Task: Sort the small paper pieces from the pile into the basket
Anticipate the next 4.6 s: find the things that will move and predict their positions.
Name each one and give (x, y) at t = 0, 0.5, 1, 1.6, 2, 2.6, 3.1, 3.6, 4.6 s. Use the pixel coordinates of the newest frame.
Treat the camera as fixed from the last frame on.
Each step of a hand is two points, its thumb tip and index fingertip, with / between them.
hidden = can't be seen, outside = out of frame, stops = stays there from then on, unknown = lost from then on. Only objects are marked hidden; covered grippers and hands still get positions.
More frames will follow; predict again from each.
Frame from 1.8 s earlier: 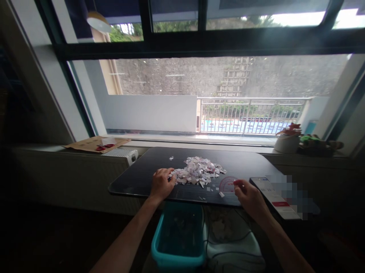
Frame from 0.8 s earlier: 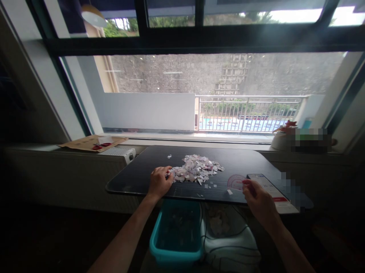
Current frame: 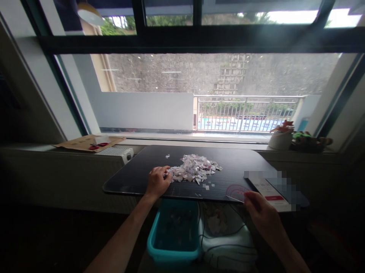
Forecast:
clear pink plastic protractor: (237, 193) (221, 192) (223, 196) (221, 196) (226, 184) (207, 191) (192, 194) (191, 195) (206, 183)
right hand: (245, 198)/(244, 195) (229, 194)/(226, 194) (234, 200)/(230, 198) (232, 200)/(230, 199) (235, 191)/(232, 189) (215, 196)/(212, 195) (202, 199)/(199, 198) (201, 203)/(196, 202) (215, 186)/(211, 187)

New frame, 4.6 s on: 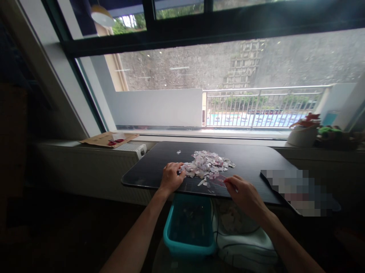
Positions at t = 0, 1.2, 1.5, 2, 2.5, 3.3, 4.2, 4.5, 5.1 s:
clear pink plastic protractor: (218, 180) (218, 184) (211, 186) (212, 181) (215, 182) (227, 183) (205, 189) (206, 191) (234, 189)
right hand: (228, 183)/(224, 185) (230, 188)/(226, 191) (222, 190)/(218, 194) (222, 185)/(218, 188) (223, 183)/(220, 187) (236, 187)/(232, 190) (214, 193)/(209, 198) (218, 195)/(213, 199) (245, 193)/(240, 194)

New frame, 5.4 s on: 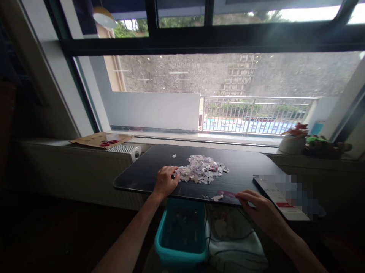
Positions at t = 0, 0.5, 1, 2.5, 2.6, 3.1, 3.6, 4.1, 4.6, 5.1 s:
clear pink plastic protractor: (229, 195) (221, 199) (223, 205) (221, 181) (225, 177) (230, 181) (225, 180) (230, 179) stops
left hand: (178, 174)/(179, 170) (179, 174)/(179, 170) (178, 174)/(179, 170) (178, 174)/(178, 170) (177, 174)/(178, 170) (177, 173)/(178, 170) (177, 173)/(178, 170) (192, 178)/(195, 171) stops
right hand: (241, 199)/(235, 198) (232, 199)/(226, 198) (240, 209)/(231, 206) (229, 182)/(224, 181) (233, 184)/(228, 182) (239, 186)/(235, 185) (234, 185)/(230, 184) (237, 182)/(233, 178) stops

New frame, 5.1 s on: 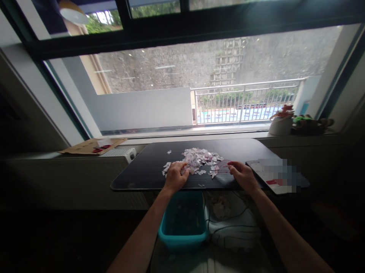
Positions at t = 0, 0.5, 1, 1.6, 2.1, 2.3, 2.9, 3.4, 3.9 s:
long white paper scrap: (214, 175) (214, 175) (214, 175) (214, 175) (215, 175) (213, 175) (218, 179) (218, 181) (218, 187)

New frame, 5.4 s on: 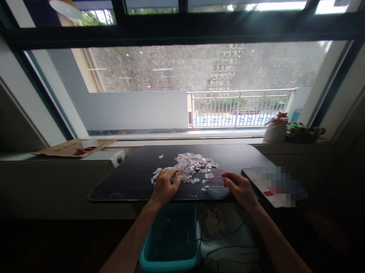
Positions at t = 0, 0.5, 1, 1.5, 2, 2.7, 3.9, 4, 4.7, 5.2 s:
clear pink plastic protractor: (216, 179) (217, 183) (219, 185) (217, 185) (216, 177) (213, 177) (203, 188) (197, 189) (195, 189) (212, 194)
small square paper scrap: (204, 190) (205, 192) (207, 195) (207, 196) (203, 196) stops
right hand: (224, 179)/(221, 177) (225, 180)/(221, 179) (226, 182)/(222, 182) (224, 182)/(222, 183) (223, 176)/(222, 175) (221, 178)/(219, 175) (210, 192)/(206, 193) (205, 192)/(202, 194) (203, 195)/(198, 186) (216, 201)/(212, 191)

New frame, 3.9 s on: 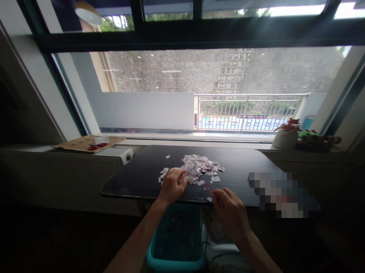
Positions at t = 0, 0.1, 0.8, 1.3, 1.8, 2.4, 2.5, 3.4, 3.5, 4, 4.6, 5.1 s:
clear pink plastic protractor: (210, 190) (204, 191) (202, 191) (219, 197) (215, 196) (204, 199) (203, 198) (196, 198) (197, 197) (197, 194) (191, 193) (188, 197)
small square paper scrap: (209, 199) (209, 199) (209, 199) (209, 199) (200, 196) (188, 200) (188, 200) (188, 200) (187, 199) (189, 196) (185, 201) hidden
right hand: (216, 195)/(213, 196) (212, 194)/(208, 196) (210, 197)/(205, 188) (223, 205)/(219, 194) (219, 204)/(215, 193) (215, 205)/(209, 196) (215, 206)/(209, 196) (205, 206)/(200, 197) (205, 204)/(200, 195) (208, 198)/(201, 191) (202, 194)/(196, 196) (199, 196)/(195, 201)

